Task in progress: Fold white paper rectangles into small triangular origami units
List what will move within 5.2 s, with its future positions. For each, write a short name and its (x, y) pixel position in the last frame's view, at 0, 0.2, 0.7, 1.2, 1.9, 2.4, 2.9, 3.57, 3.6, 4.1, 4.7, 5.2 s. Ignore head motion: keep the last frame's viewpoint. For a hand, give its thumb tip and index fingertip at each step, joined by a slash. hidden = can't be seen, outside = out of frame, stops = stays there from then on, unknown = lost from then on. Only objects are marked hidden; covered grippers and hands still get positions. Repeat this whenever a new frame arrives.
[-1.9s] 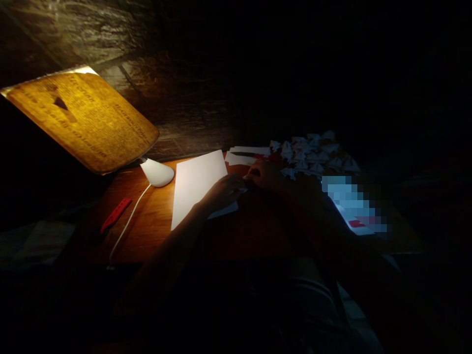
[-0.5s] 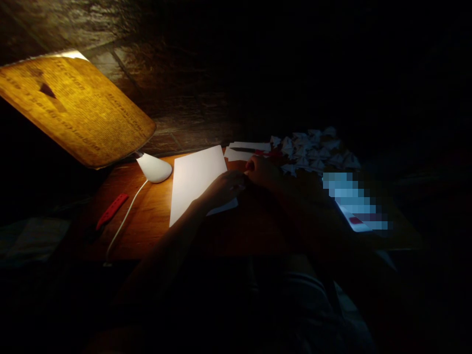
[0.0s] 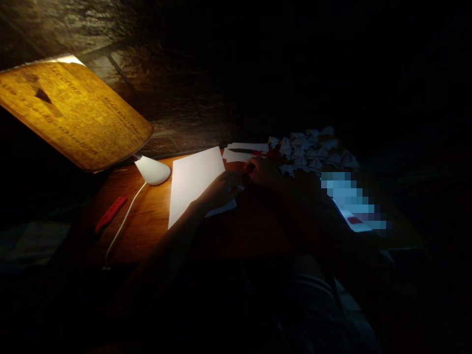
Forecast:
small folded white paper: (240, 186) (240, 186) (240, 186) (240, 186) (240, 185) (240, 186) (240, 183) (235, 176) (235, 176) (232, 176) stops
left hand: (240, 188)/(246, 188) (238, 189)/(246, 186) (239, 189)/(245, 187) (237, 188)/(244, 185) (236, 189)/(245, 180) (237, 189)/(243, 185) (238, 188)/(242, 174) (236, 184)/(233, 170) (235, 183)/(232, 168) (236, 176)/(224, 181) (235, 179)/(229, 177) (237, 178)/(229, 178)
right hand: (251, 175)/(244, 171) (249, 175)/(244, 171) (246, 176)/(244, 172) (247, 176)/(243, 170) (248, 177)/(243, 171) (246, 177)/(244, 171) (243, 180)/(243, 173) (241, 180)/(240, 173) (241, 180)/(240, 174) (236, 183)/(236, 181) stops

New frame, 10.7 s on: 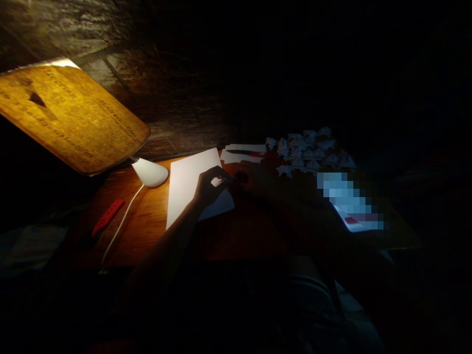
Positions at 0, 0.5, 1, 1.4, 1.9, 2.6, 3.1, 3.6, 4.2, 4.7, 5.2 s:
small folded white paper: (228, 181) (227, 181) (227, 180) (229, 181) (228, 180) (230, 178) (230, 177) (230, 181) (230, 182) (230, 181) (245, 186)
left hand: (233, 178)/(230, 180) (233, 179)/(230, 180) (230, 179)/(223, 183) (231, 179)/(223, 182) (229, 180)/(223, 182) (231, 177)/(225, 181) (231, 174)/(224, 180) (233, 177)/(227, 183) (235, 181)/(227, 185) (233, 177)/(227, 179) (236, 189)/(246, 184)
right hand: (231, 182)/(236, 181) (232, 182)/(237, 182) (231, 181)/(234, 181) (233, 182)/(234, 181) (233, 182)/(234, 181) (235, 182)/(235, 182) (233, 180)/(237, 181) (233, 179)/(238, 181) (231, 178)/(234, 183) (236, 175)/(237, 181) (245, 178)/(250, 182)

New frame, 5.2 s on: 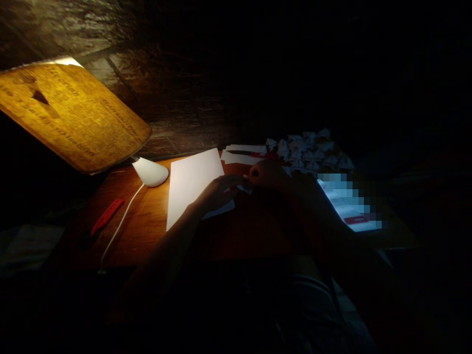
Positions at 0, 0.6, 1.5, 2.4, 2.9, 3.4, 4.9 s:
right hand: (245, 178)/(250, 182) (251, 184)/(252, 182) (248, 182)/(245, 178) (250, 177)/(256, 181) (249, 177)/(254, 180) (251, 184)/(248, 183) (255, 186)/(249, 186)

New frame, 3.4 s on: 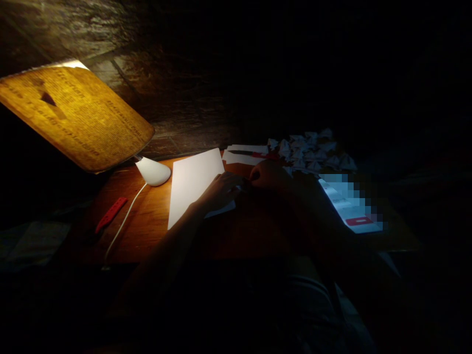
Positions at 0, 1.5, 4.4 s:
right hand: (252, 184)/(249, 183) (257, 186)/(250, 186) (263, 192)/(254, 189)

